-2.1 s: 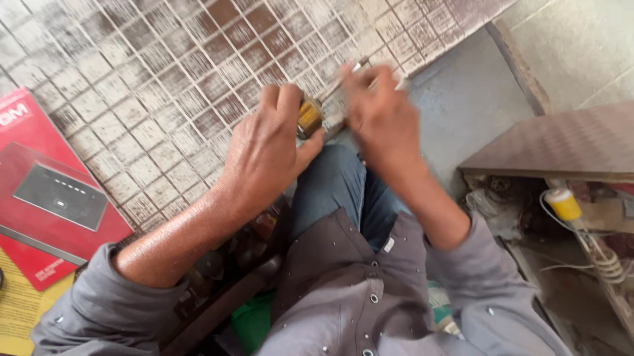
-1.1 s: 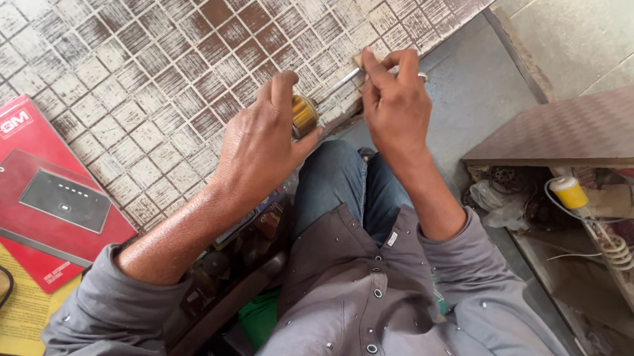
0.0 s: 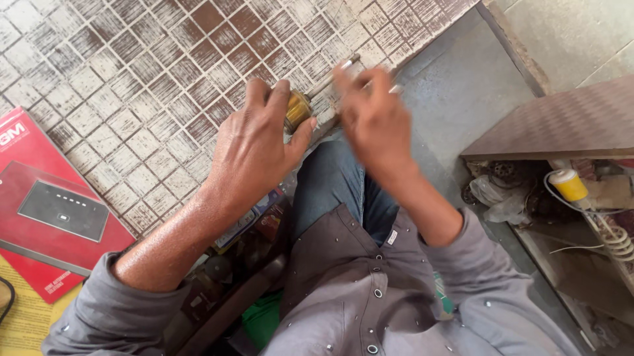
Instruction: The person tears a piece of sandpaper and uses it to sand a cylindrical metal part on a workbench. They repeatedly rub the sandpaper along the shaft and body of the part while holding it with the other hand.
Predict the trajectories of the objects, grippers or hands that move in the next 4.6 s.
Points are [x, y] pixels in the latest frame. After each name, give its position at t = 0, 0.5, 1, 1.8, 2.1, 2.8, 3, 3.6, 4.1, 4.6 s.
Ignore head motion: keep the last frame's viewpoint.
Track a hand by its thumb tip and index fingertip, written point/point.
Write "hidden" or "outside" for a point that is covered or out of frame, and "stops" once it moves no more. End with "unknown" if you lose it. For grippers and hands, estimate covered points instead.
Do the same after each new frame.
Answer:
piece of sandpaper: [363, 87] [322, 98] [342, 93] [317, 105] [321, 104] [320, 91] [335, 73] [433, 99] [423, 102] [415, 91]
left hand: [309, 124]/[281, 89] [314, 122]/[287, 82] [308, 117]/[283, 90] [308, 129]/[286, 95] [310, 133]/[287, 96] [314, 132]/[290, 87] [313, 131]/[290, 87] [310, 126]/[302, 88] [318, 131]/[307, 89] [313, 131]/[285, 85]
right hand: [343, 104]/[329, 69] [335, 104]/[322, 72] [340, 103]/[323, 70] [334, 103]/[315, 69] [336, 106]/[317, 81] [340, 101]/[320, 73] [342, 95]/[325, 71] [437, 105]/[428, 90] [424, 105]/[415, 90] [413, 92]/[404, 84]

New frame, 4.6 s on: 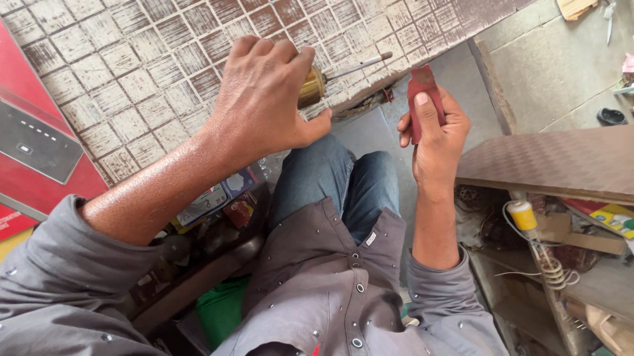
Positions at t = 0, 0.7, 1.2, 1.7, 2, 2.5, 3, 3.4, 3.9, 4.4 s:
brass-colored motor rotor with steel shaft: [310, 86] [324, 92] [327, 87] [319, 85] [320, 82] [323, 83] [323, 86] [324, 89] [314, 77] [325, 80]
piece of sandpaper: [423, 94] [414, 95] [382, 65] [384, 85] [381, 90] [380, 77] [392, 67] [358, 91] [364, 102] [340, 118]
left hand: [322, 111]/[303, 58] [321, 114]/[330, 52] [332, 113]/[316, 44] [313, 108]/[328, 70] [312, 108]/[326, 68] [312, 109]/[324, 68] [314, 112]/[326, 71] [315, 120]/[329, 71] [302, 95]/[329, 64] [315, 96]/[322, 65]
right hand: [422, 94]/[413, 86] [396, 77]/[397, 56] [385, 78]/[386, 57] [372, 100]/[362, 67] [379, 102]/[366, 67] [378, 91]/[363, 62] [386, 84]/[371, 61] [371, 110]/[361, 71] [364, 96]/[360, 72] [350, 102]/[353, 84]

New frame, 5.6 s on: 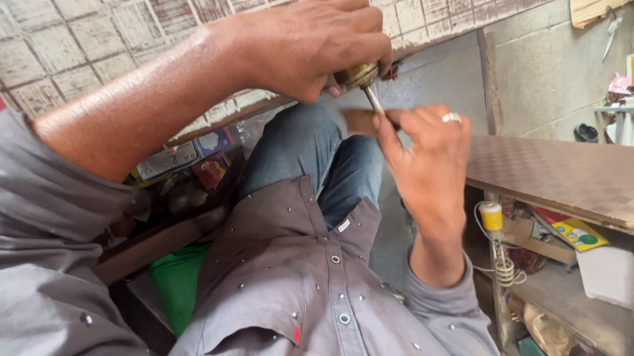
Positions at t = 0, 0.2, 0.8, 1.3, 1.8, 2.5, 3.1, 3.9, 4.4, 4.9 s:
piece of sandpaper: [361, 122] [350, 112] [352, 110] [355, 118] [372, 139] [363, 120] [385, 128] [354, 107] [361, 133] [378, 127]
left hand: [330, 93]/[381, 68] [328, 93]/[378, 67] [337, 92]/[385, 71] [332, 74]/[371, 55] [333, 78]/[374, 58] [332, 89]/[376, 62] [339, 87]/[377, 53] [340, 82]/[372, 59] [335, 77]/[375, 55] [333, 77]/[376, 58]
right hand: [370, 115]/[381, 114] [374, 113]/[382, 113] [379, 117]/[391, 120] [384, 118]/[390, 121] [383, 123]/[396, 131] [377, 117]/[390, 129] [386, 122]/[395, 110] [370, 106]/[380, 106] [384, 108]/[394, 129] [387, 99]/[384, 129]

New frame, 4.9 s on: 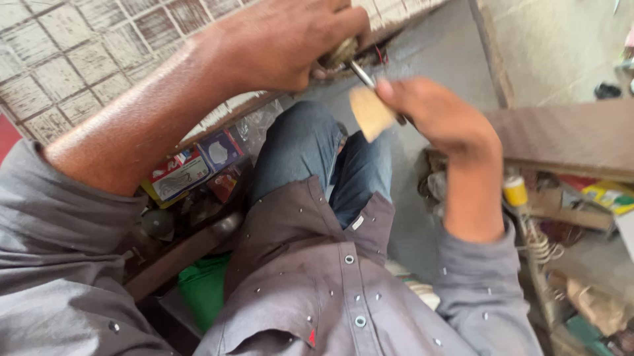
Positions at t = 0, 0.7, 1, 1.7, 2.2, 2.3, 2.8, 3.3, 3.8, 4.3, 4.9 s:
brass-colored motor rotor with steel shaft: [340, 52] [340, 53] [339, 54] [337, 50] [335, 52] [337, 52] [335, 50] [330, 28] [314, 5] [313, 15] [324, 29]
piece of sandpaper: [372, 112] [371, 105] [379, 132] [358, 115] [340, 99] [365, 128] [334, 90] [400, 156] [388, 150] [407, 111] [382, 37]
left hand: [319, 68]/[356, 41] [319, 70]/[357, 41] [318, 69]/[352, 37] [314, 72]/[353, 40] [300, 61]/[349, 35] [302, 62]/[345, 33] [313, 59]/[351, 34] [332, 59]/[331, 2] outside [319, 52]/outside [322, 62]/outside
right hand: [376, 82]/[380, 114] [379, 81]/[373, 114] [378, 100]/[366, 120] [365, 92]/[384, 96] [367, 99]/[377, 98] [378, 100]/[387, 109] [360, 78]/[363, 76] [420, 149]/[415, 144] [392, 149]/[419, 120] [419, 107]/[435, 84] [383, 19]/outside

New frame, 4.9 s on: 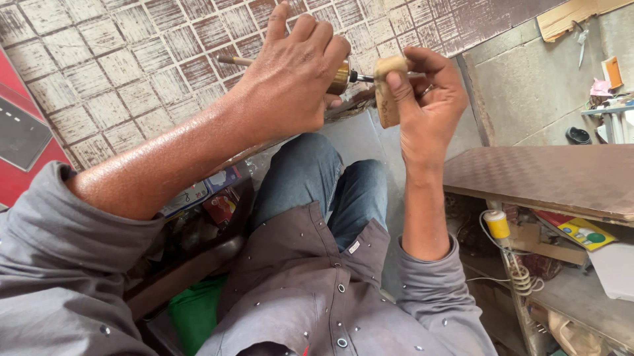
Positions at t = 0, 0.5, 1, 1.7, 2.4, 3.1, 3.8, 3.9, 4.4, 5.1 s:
piece of sandpaper: [388, 89] [368, 100] [353, 116] [354, 138] [347, 121] [350, 121] [408, 130] [402, 124] [384, 99] [387, 94]
left hand: [333, 104]/[333, 52] [330, 102]/[338, 51] [323, 102]/[345, 62] [320, 93]/[346, 70] [317, 87]/[347, 67] [320, 88]/[348, 68] [344, 111]/[342, 63] [344, 110]/[339, 62] [344, 107]/[334, 64] [355, 109]/[334, 61]
right hand: [390, 75]/[407, 58] [362, 89]/[372, 66] [357, 103]/[363, 94] [353, 116]/[361, 110] [354, 112]/[361, 103] [359, 115]/[363, 97] [406, 127]/[434, 111] [400, 117]/[422, 109] [384, 89]/[393, 82] [375, 81]/[386, 71]

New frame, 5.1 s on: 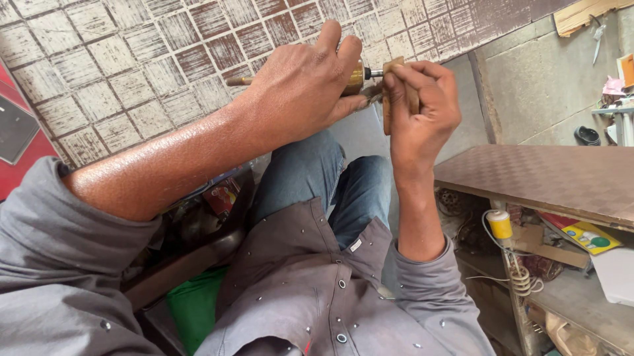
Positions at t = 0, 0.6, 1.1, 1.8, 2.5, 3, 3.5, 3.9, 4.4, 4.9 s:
brass-colored motor rotor with steel shaft: [354, 78] [356, 89] [351, 90] [348, 89] [344, 90] [342, 88] [341, 88] [341, 87] [340, 84] [339, 80]
piece of sandpaper: [395, 91] [391, 86] [388, 85] [381, 85] [379, 92] [377, 91] [378, 91] [380, 90] [377, 90] [381, 74]
left hand: [361, 105]/[340, 53] [333, 87]/[328, 70] [335, 101]/[325, 78] [339, 103]/[326, 74] [339, 109]/[322, 76] [335, 103]/[320, 72] [338, 105]/[321, 73] [337, 101]/[319, 70] [335, 100]/[316, 68] [335, 99]/[327, 45]
right hand: [383, 76]/[395, 66] [371, 88]/[371, 63] [364, 93]/[362, 64] [358, 92]/[359, 64] [363, 94]/[362, 65] [361, 94]/[362, 64] [362, 93]/[363, 66] [361, 90]/[361, 63] [360, 92]/[361, 64] [361, 86]/[362, 58]

